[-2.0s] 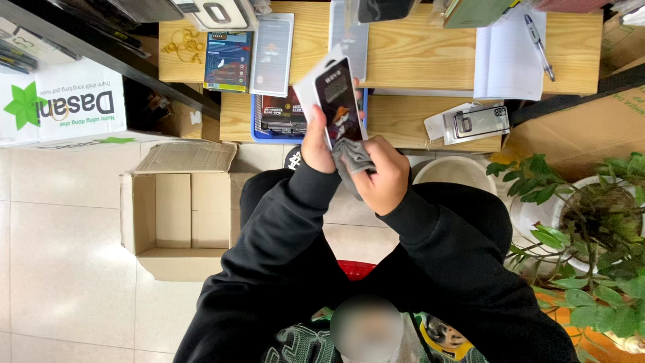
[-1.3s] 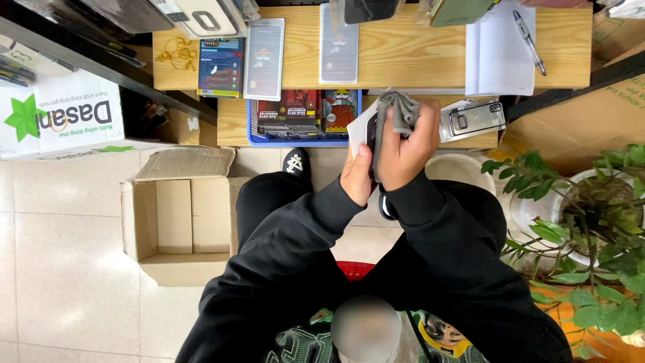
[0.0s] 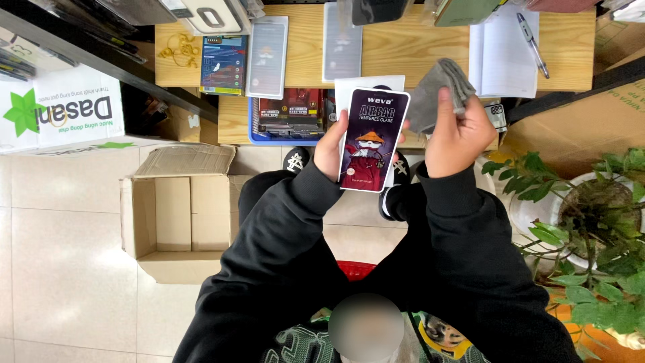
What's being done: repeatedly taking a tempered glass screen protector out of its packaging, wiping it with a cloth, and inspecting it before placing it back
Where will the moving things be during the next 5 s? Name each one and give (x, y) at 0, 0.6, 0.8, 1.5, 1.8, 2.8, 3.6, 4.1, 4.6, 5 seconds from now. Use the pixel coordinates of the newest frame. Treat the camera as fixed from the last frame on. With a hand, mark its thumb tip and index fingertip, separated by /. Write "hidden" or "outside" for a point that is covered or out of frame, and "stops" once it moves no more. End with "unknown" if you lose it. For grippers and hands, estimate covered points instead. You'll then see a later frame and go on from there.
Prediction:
purple tempered glass screen protector: (372, 140) (359, 130) (332, 106) (337, 120) (353, 130) (351, 127) (384, 152) (413, 150) (437, 129) (439, 120)
translucent white sleeve: (367, 126) (346, 108) (314, 87) (324, 106) (344, 114) (343, 111) (372, 142) (371, 147) (347, 109) (356, 126)
gray cleaning cloth: (439, 93) (380, 111) (355, 140) (437, 81) (431, 69) (433, 54) stops
left hand: (346, 106)/(395, 112) (338, 112)/(359, 98) (305, 93)/(339, 75) (298, 98)/(355, 80) (316, 105)/(376, 95) (316, 102)/(375, 93) (362, 118)/(411, 129) (364, 129)/(389, 138) (344, 101)/(341, 103) (354, 111)/(350, 109)
right hand: (447, 92)/(443, 116) (354, 138)/(343, 118) (337, 166)/(321, 152) (452, 61)/(459, 50) (428, 71)/(448, 33) (413, 65)/(410, 56) (421, 112)/(377, 92) (473, 125)/(390, 97) (504, 97)/(420, 70) (510, 83)/(436, 58)

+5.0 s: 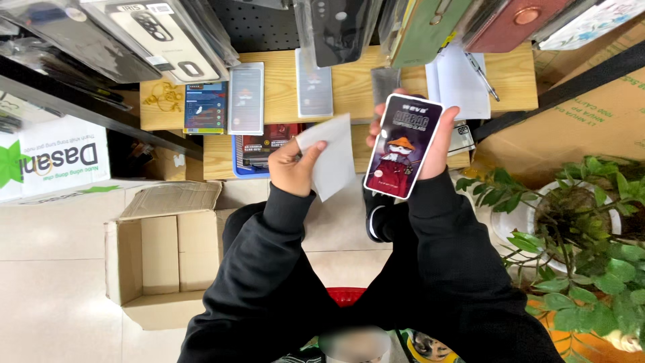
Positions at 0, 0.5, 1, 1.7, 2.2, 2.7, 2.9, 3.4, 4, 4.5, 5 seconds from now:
purple tempered glass screen protector: (402, 146) (429, 131) (389, 146) (370, 158) (360, 176) (357, 178) (348, 165) (338, 136) (341, 136) (340, 124) (318, 126)
translucent white sleeve: (330, 156) (345, 186) (370, 219) (364, 176) (358, 179) (356, 180) (348, 166) (338, 136) (341, 136) (340, 124) (316, 127)
left hand: (326, 143)/(323, 142) (353, 176)/(344, 175) (378, 198)/(373, 198) (335, 160)/(385, 165) (326, 154)/(380, 169) (331, 157)/(354, 148) (327, 145)/(344, 141) (314, 139)/(301, 128) (326, 139)/(307, 133) (307, 131)/(306, 123) (284, 123)/(259, 97)
right hand: (457, 111)/(393, 94) (488, 99)/(433, 74) (438, 99)/(388, 85) (413, 111)/(377, 93) (390, 135)/(357, 118) (372, 136)/(363, 129) (362, 135)/(354, 121) (358, 128)/(368, 122) (343, 137)/(375, 125) (363, 127)/(371, 120) (340, 133)/(344, 107)

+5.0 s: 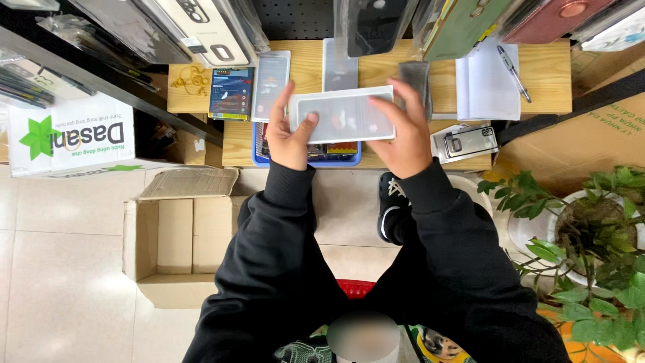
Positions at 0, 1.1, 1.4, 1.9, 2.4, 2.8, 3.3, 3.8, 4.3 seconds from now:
purple tempered glass screen protector: (344, 117) (356, 117) (359, 118) (360, 90) (340, 74) stops
translucent white sleeve: (342, 117) (351, 114) (358, 114) (356, 90) (334, 70) (342, 74) stops
left hand: (309, 112)/(287, 84) (336, 122)/(323, 111) (334, 121)/(327, 115) (305, 109)/(294, 96) (309, 114)/(301, 102) (276, 109)/(267, 110) (275, 109)/(276, 121) (275, 109)/(272, 125) (271, 114)/(271, 118)
right hand: (364, 125)/(371, 98) (376, 118)/(386, 113) (381, 120)/(386, 116) (385, 109)/(383, 113) (344, 106)/(342, 93) (342, 108)/(341, 92) (349, 128)/(350, 124) (345, 146)/(344, 142) (346, 148)/(343, 143)

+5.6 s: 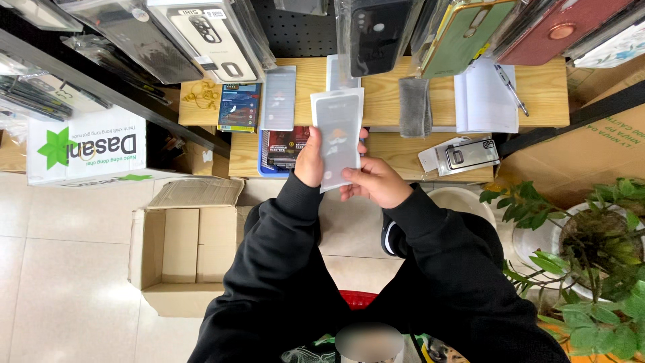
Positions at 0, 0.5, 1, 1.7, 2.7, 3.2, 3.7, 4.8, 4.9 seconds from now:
black and red tempered glass screen protector: (339, 138) (342, 124) (397, 170) (454, 139) (389, 183) (368, 165) (358, 159) (330, 138) (321, 135)
translucent white sleeve: (339, 138) (342, 132) (391, 181) (408, 213) (383, 187) (365, 169) (353, 161) (325, 144) (316, 142)
left hand: (317, 122)/(365, 134) (324, 116)/(373, 129) (364, 159)/(415, 180) (392, 204)/(431, 228) (362, 163)/(416, 179) (344, 152)/(387, 161) (326, 144)/(365, 141) (300, 124)/(343, 119) (294, 120)/(340, 116)
right hand: (343, 171)/(341, 175) (346, 170)/(345, 164) (439, 135)/(403, 108) (510, 107)/(485, 83) (430, 150)/(407, 129) (399, 162)/(393, 115) (366, 193)/(347, 152) (343, 214)/(320, 176) (330, 219)/(308, 185)

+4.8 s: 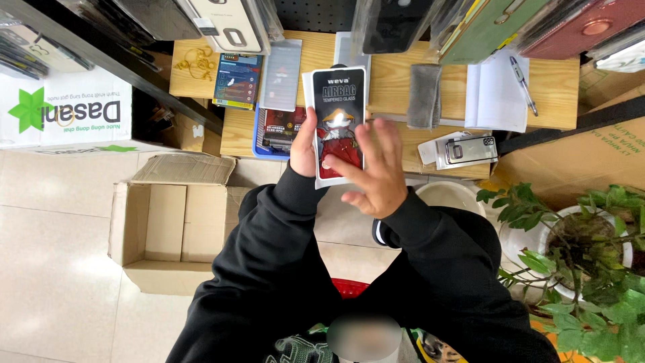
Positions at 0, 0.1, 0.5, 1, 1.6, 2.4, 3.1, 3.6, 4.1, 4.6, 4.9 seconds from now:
black and red tempered glass screen protector: (340, 124) (332, 119) (357, 141) (367, 150) (368, 155) (371, 160) (369, 151) (367, 152) (341, 132) (330, 119) (329, 118)
translucent white sleeve: (334, 129) (326, 126) (351, 143) (361, 153) (361, 157) (364, 161) (363, 155) (361, 153) (342, 136) (333, 126) (326, 125)
left hand: (306, 106)/(352, 104) (301, 100)/(351, 100) (332, 123)/(366, 118) (346, 128)/(382, 126) (351, 129)/(381, 131) (358, 137)/(386, 132) (348, 136)/(378, 130) (346, 130)/(367, 127) (326, 111)/(360, 117) (307, 102)/(353, 103) (303, 102)/(350, 96)
right hand: (348, 205)/(325, 164) (332, 209)/(312, 172) (372, 186)/(348, 148) (387, 183)/(375, 128) (372, 181)/(355, 139) (374, 162)/(381, 110) (395, 143)/(416, 94) (400, 167)/(408, 108) (369, 205)/(359, 154) (360, 224)/(347, 181) (355, 218)/(343, 178)

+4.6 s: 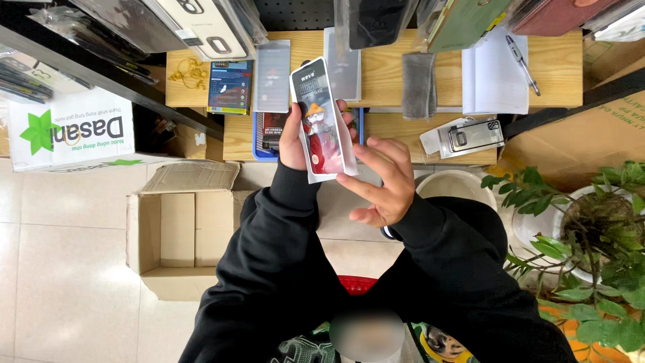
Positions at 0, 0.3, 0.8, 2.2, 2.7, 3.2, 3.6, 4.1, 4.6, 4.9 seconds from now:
black and red tempered glass screen protector: (319, 118) (317, 117) (325, 122) (335, 128) (360, 145) (375, 151) (377, 163) (375, 157) (378, 145) (401, 139)
translucent white sleeve: (324, 125) (315, 124) (319, 130) (325, 134) (345, 150) (363, 156) (374, 156) (371, 154) (368, 153) (354, 136)
left hand: (294, 103)/(342, 100) (289, 104)/(337, 93) (293, 107)/(349, 96) (315, 118)/(342, 98) (340, 138)/(349, 92) (378, 177)/(364, 102) (385, 186)/(385, 112) (380, 183)/(381, 118) (383, 175)/(384, 115) (351, 149)/(358, 117)
right hand: (352, 223)/(338, 179) (348, 216)/(333, 177) (339, 219)/(322, 180) (340, 223)/(322, 187) (366, 197)/(345, 161) (384, 182)/(366, 141) (405, 155)/(397, 106) (405, 151)/(403, 99) (378, 146)/(382, 101) (427, 123)/(390, 88)

